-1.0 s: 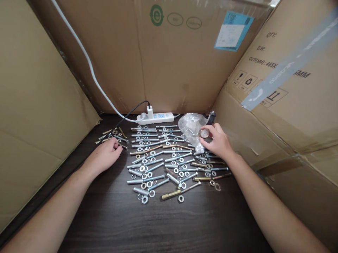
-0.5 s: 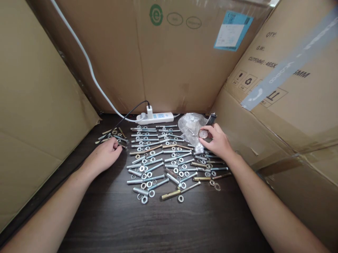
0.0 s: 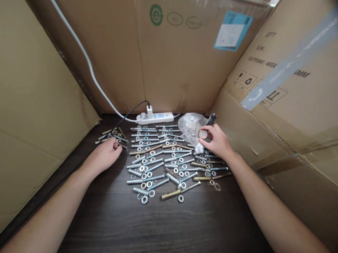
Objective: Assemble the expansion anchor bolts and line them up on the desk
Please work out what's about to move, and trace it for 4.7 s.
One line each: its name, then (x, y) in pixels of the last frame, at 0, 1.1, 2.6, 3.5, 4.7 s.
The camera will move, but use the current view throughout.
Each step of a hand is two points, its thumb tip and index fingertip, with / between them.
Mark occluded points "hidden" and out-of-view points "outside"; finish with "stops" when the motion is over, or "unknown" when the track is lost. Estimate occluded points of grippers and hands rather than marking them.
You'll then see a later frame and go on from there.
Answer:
wristwatch with black strap: (204, 134) (204, 135) (206, 117) hidden hidden
right hand: (201, 139)/(200, 131) (201, 141)/(200, 132) (201, 121)/(203, 116) (208, 118)/(206, 116) (203, 126)/(199, 123)

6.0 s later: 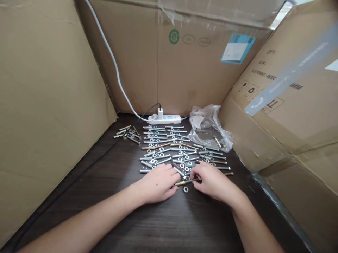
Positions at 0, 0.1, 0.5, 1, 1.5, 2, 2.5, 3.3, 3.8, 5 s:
brass sleeve anchor bolt: (224, 174) (224, 174) (224, 174) (224, 174) (215, 177) (206, 175) (204, 175) (189, 171) (166, 167) (160, 160)
left hand: (177, 188)/(173, 185) (177, 188)/(174, 186) (177, 186)/(173, 185) (177, 188)/(173, 185) (177, 186)/(172, 184) (179, 184)/(180, 180) (181, 188)/(189, 178) (181, 175)/(176, 172) (174, 168)/(169, 169) (165, 157)/(164, 162)
right hand: (197, 181)/(192, 182) (195, 181)/(190, 182) (224, 168)/(222, 167) (231, 171)/(230, 168) (231, 175)/(230, 171) (224, 176)/(219, 174) (218, 172)/(215, 172) (201, 161)/(198, 160) (175, 167)/(168, 161) (218, 180)/(220, 179)

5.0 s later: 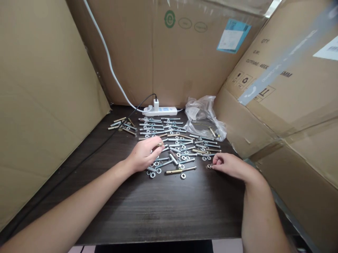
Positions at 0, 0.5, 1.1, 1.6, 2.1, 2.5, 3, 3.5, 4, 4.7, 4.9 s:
brass sleeve anchor bolt: (158, 146) (159, 147) (159, 148) (161, 148) (163, 150) (164, 152) (166, 155) (162, 147) (163, 150) (168, 158) (168, 157)
brass flat washer: (213, 168) (211, 168) (211, 168) (207, 157) (192, 150) (168, 151) (169, 154) (165, 147) (166, 149) (171, 157) (172, 157)
brass hex nut: (209, 166) (209, 166) (209, 166) (209, 166) (209, 166) (209, 166) (209, 166) (199, 167) (198, 167) (176, 157) (175, 156)
left hand: (163, 146)/(161, 151) (164, 147)/(161, 152) (164, 148)/(161, 153) (164, 148)/(165, 150) (166, 152)/(163, 157) (166, 156)/(163, 160) (171, 161)/(170, 156) (165, 150)/(165, 149) (166, 151)/(165, 154) (169, 161)/(169, 162) (170, 163)/(171, 161)
right hand: (213, 167)/(215, 166) (213, 169)/(214, 167) (213, 171)/(216, 169) (207, 160)/(213, 164) (192, 147)/(195, 156) (169, 151)/(172, 159) (171, 153)/(173, 162) (205, 168)/(207, 164) (200, 169)/(198, 167) (174, 163)/(174, 158) (173, 162)/(174, 158)

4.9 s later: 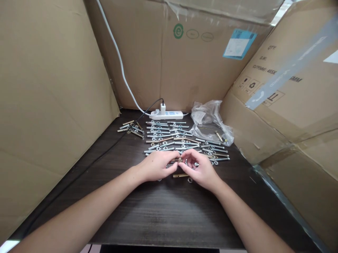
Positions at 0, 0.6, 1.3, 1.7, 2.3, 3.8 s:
brass sleeve anchor bolt: (175, 160) (176, 160) (172, 155) stops
brass hex nut: (182, 160) (181, 159) (176, 153) stops
left hand: (177, 165)/(179, 164) (178, 165)/(179, 162) (173, 160)/(174, 158) stops
right hand: (181, 165)/(181, 160) (181, 163)/(182, 163) (179, 159)/(175, 155) (178, 156)/(177, 159) (179, 156)/(174, 152) (179, 156)/(175, 152)

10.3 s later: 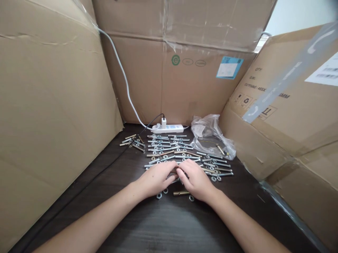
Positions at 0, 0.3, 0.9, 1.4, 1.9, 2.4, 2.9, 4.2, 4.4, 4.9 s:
brass sleeve anchor bolt: (174, 169) (173, 169) (175, 170) (176, 172) (176, 170) (179, 166) (183, 164) hidden hidden hidden
brass hex nut: (177, 167) (176, 167) hidden hidden hidden (184, 165) hidden hidden hidden hidden
left hand: (175, 176)/(178, 173) (174, 174)/(176, 173) (175, 176)/(177, 175) (176, 177)/(176, 176) (177, 175)/(178, 174) (177, 171)/(176, 172) (179, 172)/(173, 175) (168, 163)/(167, 170) (169, 164)/(168, 171) (169, 167)/(168, 173)
right hand: (178, 171)/(179, 177) (178, 170)/(179, 175) (178, 170)/(180, 178) (179, 171)/(181, 179) (178, 170)/(181, 179) (183, 165)/(186, 171) (189, 158)/(189, 166) (198, 136)/(202, 135) (192, 134)/(196, 131) (198, 147)/(190, 146)

